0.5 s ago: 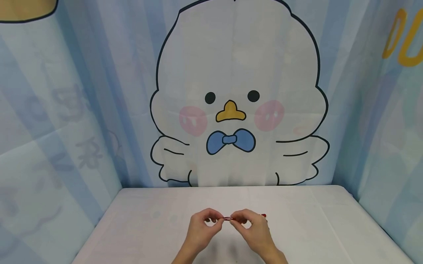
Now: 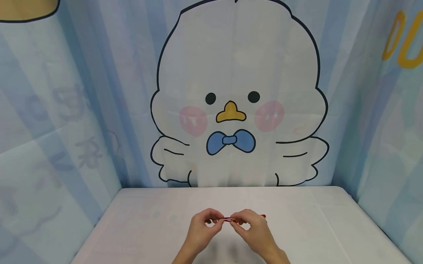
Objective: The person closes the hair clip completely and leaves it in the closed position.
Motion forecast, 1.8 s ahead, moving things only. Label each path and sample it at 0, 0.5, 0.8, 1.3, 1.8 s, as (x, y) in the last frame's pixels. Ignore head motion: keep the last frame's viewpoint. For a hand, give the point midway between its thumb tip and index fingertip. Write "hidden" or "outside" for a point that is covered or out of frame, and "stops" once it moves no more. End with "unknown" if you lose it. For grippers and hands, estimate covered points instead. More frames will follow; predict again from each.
red snap hair clip: (229, 219) (230, 221) (233, 222) (248, 226) (257, 234)
left hand: (225, 216) (225, 218) (223, 218) (215, 220) (201, 220)
right hand: (232, 220) (234, 222) (237, 222) (251, 227) (260, 235)

